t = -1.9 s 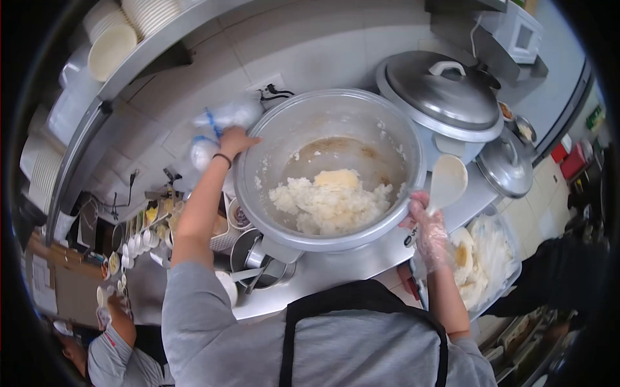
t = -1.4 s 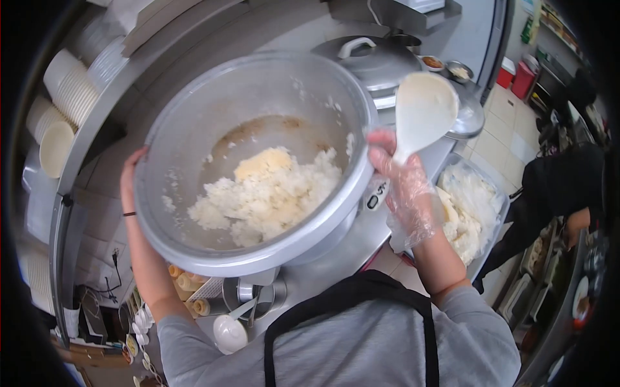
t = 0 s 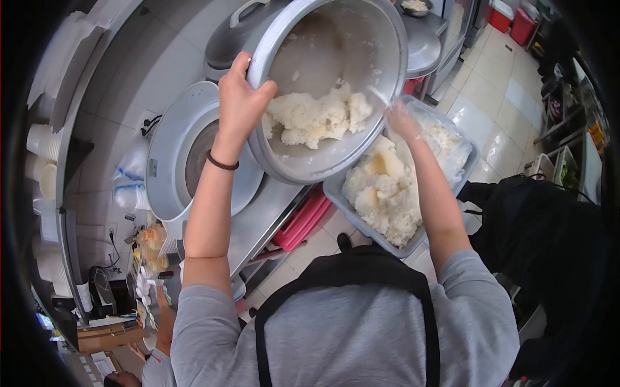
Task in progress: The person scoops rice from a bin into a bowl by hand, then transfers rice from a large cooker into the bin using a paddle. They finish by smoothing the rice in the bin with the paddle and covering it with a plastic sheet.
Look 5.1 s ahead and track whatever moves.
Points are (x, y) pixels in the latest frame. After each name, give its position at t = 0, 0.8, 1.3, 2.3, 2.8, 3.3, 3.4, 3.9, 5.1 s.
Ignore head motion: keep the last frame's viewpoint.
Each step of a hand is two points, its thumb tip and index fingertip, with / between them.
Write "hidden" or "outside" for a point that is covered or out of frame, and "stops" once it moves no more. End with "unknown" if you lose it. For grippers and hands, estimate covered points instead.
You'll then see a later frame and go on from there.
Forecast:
large metal rice cooker inner pot: (327, 87) (329, 93) (321, 92) (331, 94) (330, 95) (326, 100) (327, 99) (331, 95) (324, 101)
white plastic rice paddle: (382, 99) (376, 125) (371, 143) (402, 152) (404, 170) (406, 186) (410, 180) hidden hidden
left hand: (265, 79)/(254, 69) (286, 88)/(274, 72) (276, 98)/(264, 81) (279, 104)/(268, 92) (279, 104)/(267, 91) (279, 106)/(265, 98) (279, 105)/(267, 96) (281, 106)/(268, 94) (272, 102)/(260, 94)
right hand: (380, 105)/(385, 99) (325, 91)/(327, 88) (388, 149)/(390, 148) (412, 148)/(411, 143) (347, 115)/(346, 105) (418, 184)/(416, 179) (421, 177)/(417, 171) (346, 123)/(342, 116) (387, 168)/(389, 167)

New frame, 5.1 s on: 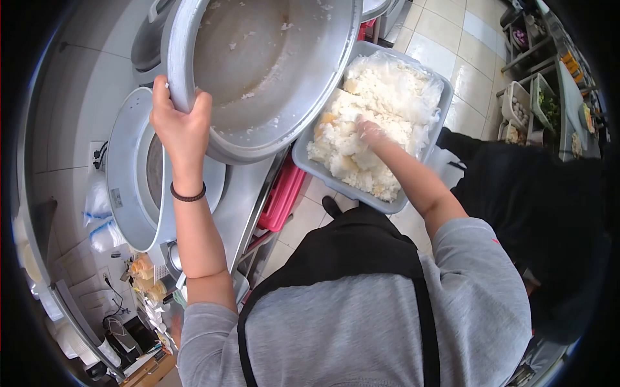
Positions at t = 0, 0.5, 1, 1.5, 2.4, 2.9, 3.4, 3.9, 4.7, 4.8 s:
large metal rice cooker inner pot: (263, 66) (264, 57) (256, 53) (254, 52) (244, 61) (162, 114) (102, 164) (132, 166) (143, 163) (140, 158)
white plastic rice paddle: hidden (335, 143) (342, 133) (348, 123) (388, 115) (376, 116) (387, 134) (407, 119) (414, 107) (413, 92)
left hand: (197, 88)/(179, 85) (195, 87)/(177, 85) (195, 82)/(176, 84) (191, 82)/(176, 83) (137, 94)/(128, 78) (65, 229)/(65, 225) (82, 261)/(79, 255) (102, 244)/(101, 238) (138, 242)/(140, 249) (125, 240)/(125, 253)
right hand: (357, 122)/(358, 119) (349, 143)/(347, 139) (377, 81)/(375, 85) (361, 130)/(360, 127) (394, 130)/(394, 121) (382, 123)/(385, 114) (388, 139)/(391, 129) (411, 131)/(415, 124) (412, 122)/(416, 117) (409, 106)/(412, 103)

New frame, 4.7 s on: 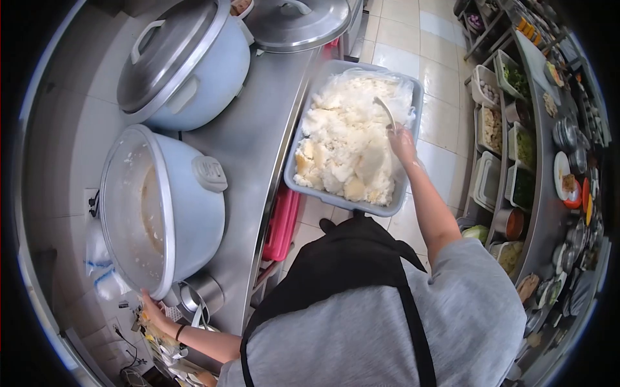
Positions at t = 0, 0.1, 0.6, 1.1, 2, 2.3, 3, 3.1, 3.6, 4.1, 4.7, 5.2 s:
white plastic rice paddle: (386, 113) (381, 100) (372, 61) (405, 53) (385, 105) (388, 101) (392, 110) (401, 106) (391, 103) (400, 102) (431, 87) (394, 152)
clear plastic sheet with blue print: (368, 95) (368, 95) (368, 95) (368, 95) (368, 95) (368, 95) (368, 95) (368, 95) (364, 87) (364, 81) (372, 58) (350, 137)
small crumpled clear plastic bag: hidden hidden hidden (372, 76) (356, 120) (335, 122) (361, 133) (398, 124) (397, 121) (399, 123) (422, 116) (401, 178)
left hand: (144, 288)/(147, 295) (131, 286)/(133, 300) (313, 90)/(310, 91) (361, 76)/(359, 68) (338, 118)/(347, 112) (327, 112)/(327, 111) (351, 116)/(356, 106) (334, 107)/(341, 101) (334, 70)/(335, 72) (330, 57)/(334, 55) (331, 19)/(334, 18) (294, 122)/(299, 122)
right hand: (386, 128)/(390, 122) (381, 114)/(384, 111) (374, 72)/(374, 75) (394, 68)/(395, 73) (388, 121)/(391, 114) (398, 116)/(398, 109) (389, 126)/(394, 115) (403, 119)/(409, 102) (405, 112)/(404, 104) (408, 111)/(407, 104) (432, 94)/(428, 90) (411, 165)/(402, 156)

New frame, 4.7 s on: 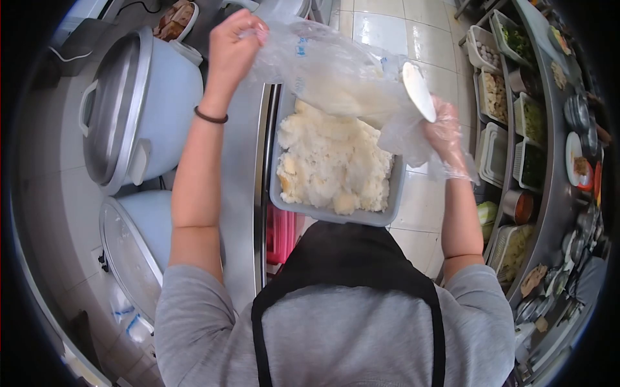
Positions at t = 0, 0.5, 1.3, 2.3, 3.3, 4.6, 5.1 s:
white plastic rice paddle: (419, 93) (378, 178) (365, 156) (399, 138) (399, 138) (399, 138) hidden
clear plastic sheet with blue print: (329, 73) (320, 174) (333, 173) (332, 174) (344, 173) (332, 167) (339, 163)
small crumpled clear plastic bag: (407, 140) (383, 198) (372, 169) (362, 162) (301, 72) stops
left hand: (256, 36)/(259, 34) (252, 173)/(257, 172) (294, 200)/(297, 193) (362, 162)/(366, 148) (363, 158)/(370, 151) (371, 203)/(371, 194) (311, 176)/(312, 138)
right hand: (420, 106)/(415, 100) (399, 190)/(389, 179) (379, 156)/(376, 143) (389, 161)/(389, 154) (370, 172)/(372, 153) (376, 164)/(374, 159) (376, 172)/(368, 160)

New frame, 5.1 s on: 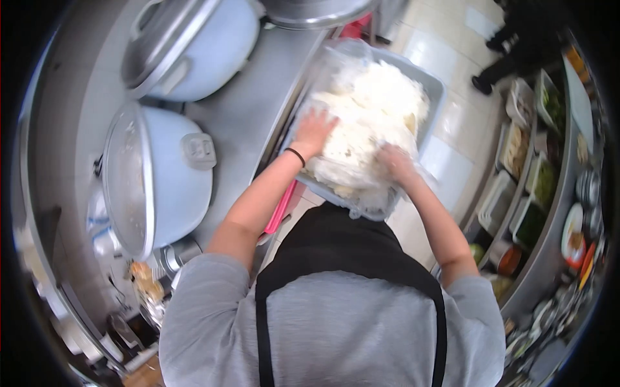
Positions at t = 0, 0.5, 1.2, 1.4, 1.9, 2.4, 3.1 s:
left hand: (325, 146)/(338, 112) (243, 134)/(230, 115) (236, 136)/(238, 135) (247, 161)/(251, 152) (314, 194)/(316, 183) (188, 220)/(190, 208) (119, 238)/(124, 238)
right hand: (385, 164)/(381, 150) (324, 97)/(330, 78) (261, 193)/(262, 184) (298, 195)/(296, 183) (326, 206)/(319, 197) (364, 199)/(359, 192) (134, 148)/(145, 127)

